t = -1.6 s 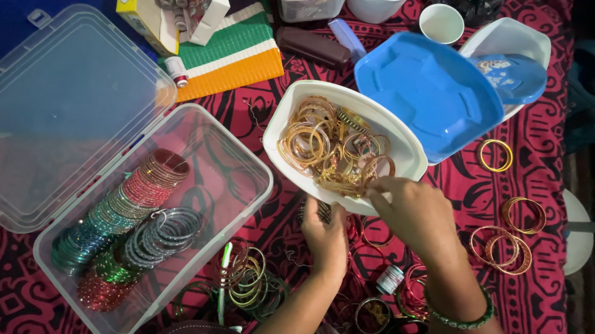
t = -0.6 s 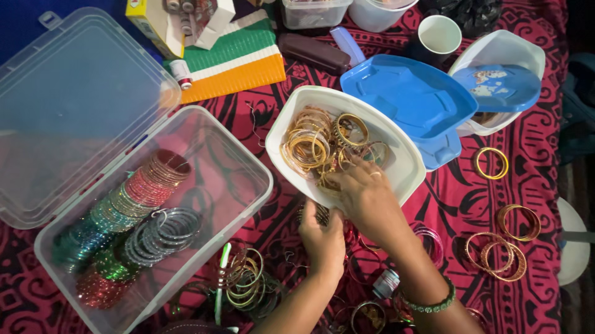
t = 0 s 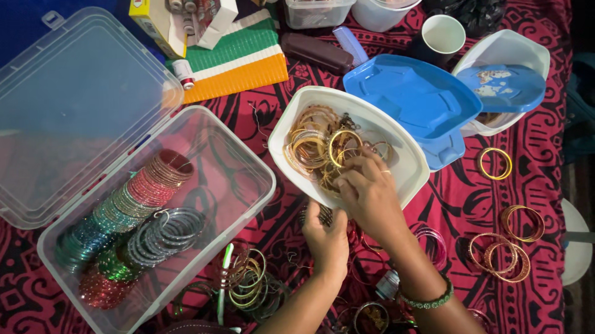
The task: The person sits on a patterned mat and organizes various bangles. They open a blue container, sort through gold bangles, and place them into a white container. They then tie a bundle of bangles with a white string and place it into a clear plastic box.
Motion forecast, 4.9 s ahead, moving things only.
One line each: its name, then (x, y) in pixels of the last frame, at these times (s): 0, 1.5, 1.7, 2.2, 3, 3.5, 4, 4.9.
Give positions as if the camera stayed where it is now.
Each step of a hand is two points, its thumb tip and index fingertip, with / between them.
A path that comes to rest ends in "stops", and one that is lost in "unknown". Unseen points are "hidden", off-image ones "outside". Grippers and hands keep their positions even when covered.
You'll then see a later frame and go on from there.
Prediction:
bundle of green and gold bangles: (319, 215) (321, 214) (322, 215) (323, 217) (320, 219) (319, 218) (318, 218) (306, 218)
thick gold bangle: (345, 148) hidden (459, 219) (451, 219) (438, 219) stops
left hand: (341, 209)/(328, 184) (341, 208)/(331, 188) (342, 209)/(331, 189) (343, 209)/(329, 190) (341, 210)/(330, 190) (339, 202)/(326, 185) (339, 203)/(322, 184) (317, 208)/(334, 206)
right hand: (341, 183)/(341, 179) (453, 196)/(458, 199) (437, 204)/(436, 205) (389, 181)/(392, 172) (329, 157)/(332, 116) (330, 190)/(322, 149) (328, 195)/(317, 155) (316, 235)/(311, 214)

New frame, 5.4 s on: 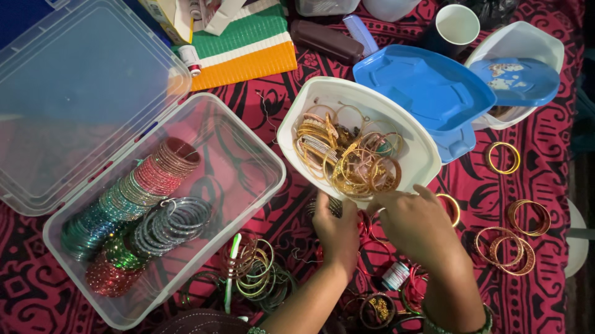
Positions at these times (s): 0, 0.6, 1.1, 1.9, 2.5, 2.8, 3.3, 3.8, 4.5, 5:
white container of gold bangles: (359, 143) (356, 142) (357, 143) (357, 141) (360, 129) (371, 150) stops
bundle of green and gold bangles: (328, 207) (327, 205) (329, 206) (329, 203) (331, 204) (369, 275) outside outside (266, 320) (301, 329)
ball of white string: hidden hidden hidden hidden (360, 202) (360, 202) (360, 202) (360, 202) (372, 316) outside
left hand: (350, 200)/(344, 179) (347, 198)/(338, 178) (348, 199)/(334, 175) (349, 195)/(338, 174) (324, 179)/(325, 157) (382, 255)/(395, 219) outside outside/(269, 316) (255, 296)/(275, 266) outside/(336, 290)
right hand: (382, 209)/(371, 209) (397, 189)/(378, 167) (409, 176)/(399, 138) (405, 166)/(386, 145) (448, 221)/(442, 200) (527, 306)/(520, 270) (526, 307)/(518, 285) (402, 321)/(394, 304) (345, 187)/(381, 182) outside/(396, 330)

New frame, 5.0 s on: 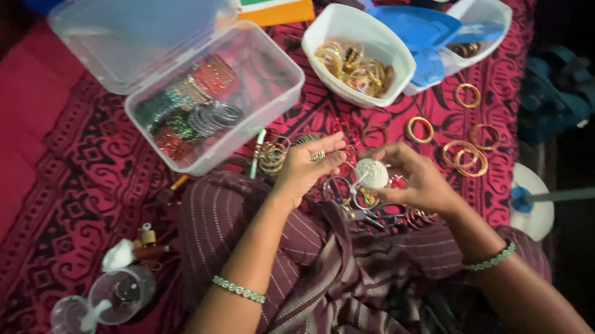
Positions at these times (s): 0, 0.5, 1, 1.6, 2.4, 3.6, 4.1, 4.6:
bundle of green and gold bangles: (317, 157) (313, 164) (309, 171) (288, 152) (290, 147) (290, 149) (310, 172) (363, 199)
black-handled scissors: (367, 218) (367, 218) (367, 218) (382, 217) (441, 182) (379, 197) (373, 213) (389, 215)
left hand: (340, 156)/(340, 138) (341, 177)/(348, 179) (322, 147)/(319, 147) (301, 125)/(307, 137) (290, 118)/(303, 125) (291, 123)/(303, 134) (327, 142)/(336, 152) (376, 182)/(390, 185)
right hand: (376, 193)/(377, 158) (377, 175)/(373, 173) (396, 214)/(399, 213) (399, 224)/(393, 209) (433, 205)/(431, 197) (389, 208)/(388, 228) (405, 236)/(390, 213) (405, 217)/(400, 211)

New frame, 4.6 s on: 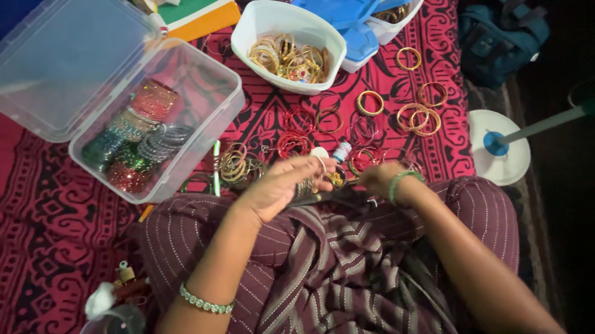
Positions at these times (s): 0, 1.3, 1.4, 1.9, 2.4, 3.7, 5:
bundle of green and gold bangles: (305, 186) (335, 186) (336, 186) (339, 188) (335, 187) (340, 186) (333, 189)
left hand: (312, 166)/(329, 165) (320, 206)/(340, 140) (318, 200)/(340, 141) (322, 185)/(342, 134) (321, 185)/(336, 143) (324, 175)/(334, 170) (329, 167)/(315, 161)
right hand: (367, 190)/(364, 185) (344, 186)/(343, 189) (346, 184)/(346, 190) (348, 182)/(347, 188) (351, 185)/(346, 191) (374, 178)/(377, 188) (352, 180)/(347, 187)

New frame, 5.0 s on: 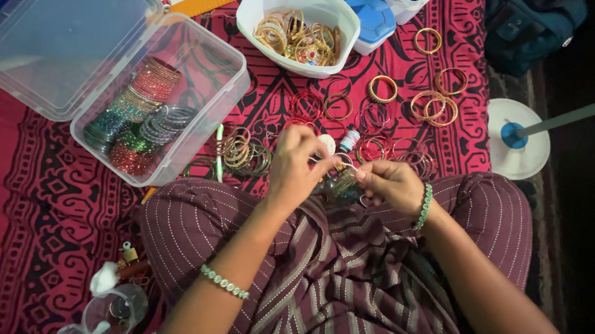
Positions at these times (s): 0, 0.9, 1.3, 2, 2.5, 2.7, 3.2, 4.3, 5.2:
bundle of green and gold bangles: (341, 184) (343, 194) (360, 193) (356, 183) (353, 176) hidden hidden hidden (366, 185)
left hand: (339, 161)/(325, 153) (346, 181)/(345, 180) (353, 186)/(358, 169) (359, 195)/(366, 184) (355, 195)/(362, 186) (357, 190)/(363, 180) (356, 181)/(356, 169) (360, 175)/(358, 167) (356, 183)/(351, 178)
right hand: (361, 174)/(356, 181) (361, 182)/(357, 174) (365, 173)/(360, 180) (372, 167)/(365, 177) (367, 176)/(362, 186) (366, 184)/(357, 187) (367, 176)/(364, 178) (368, 172)/(369, 168) (388, 160)/(384, 164)

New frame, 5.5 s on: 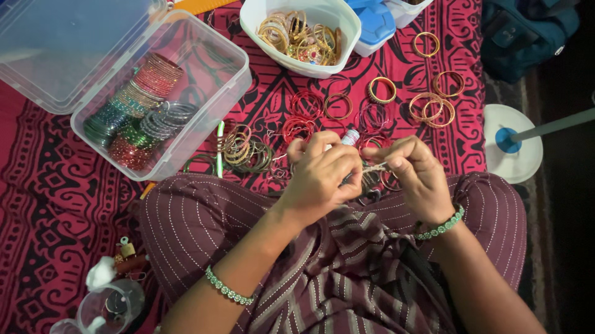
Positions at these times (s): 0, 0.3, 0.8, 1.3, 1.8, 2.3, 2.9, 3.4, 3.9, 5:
bundle of green and gold bangles: (368, 181) (365, 181) (362, 180) (348, 169) (354, 172) (357, 177) (367, 183) (376, 188) (354, 195) (311, 159)
left hand: (359, 180)/(352, 174) (361, 179)/(346, 178) (339, 152)/(352, 135) (359, 183)/(357, 143) (363, 185)/(364, 146) (338, 162)/(364, 143) (331, 154)/(378, 150) (342, 172)/(326, 145) (360, 198)/(357, 158) (333, 184)/(292, 103)
right hand: (394, 158)/(391, 162) (388, 157)/(384, 162) (374, 166)/(375, 171) (371, 172)/(368, 166) (356, 182)/(350, 178) (370, 172)/(365, 172) (364, 218)/(344, 156) (358, 224)/(367, 162) (350, 243)/(344, 155) (328, 174)/(300, 131)

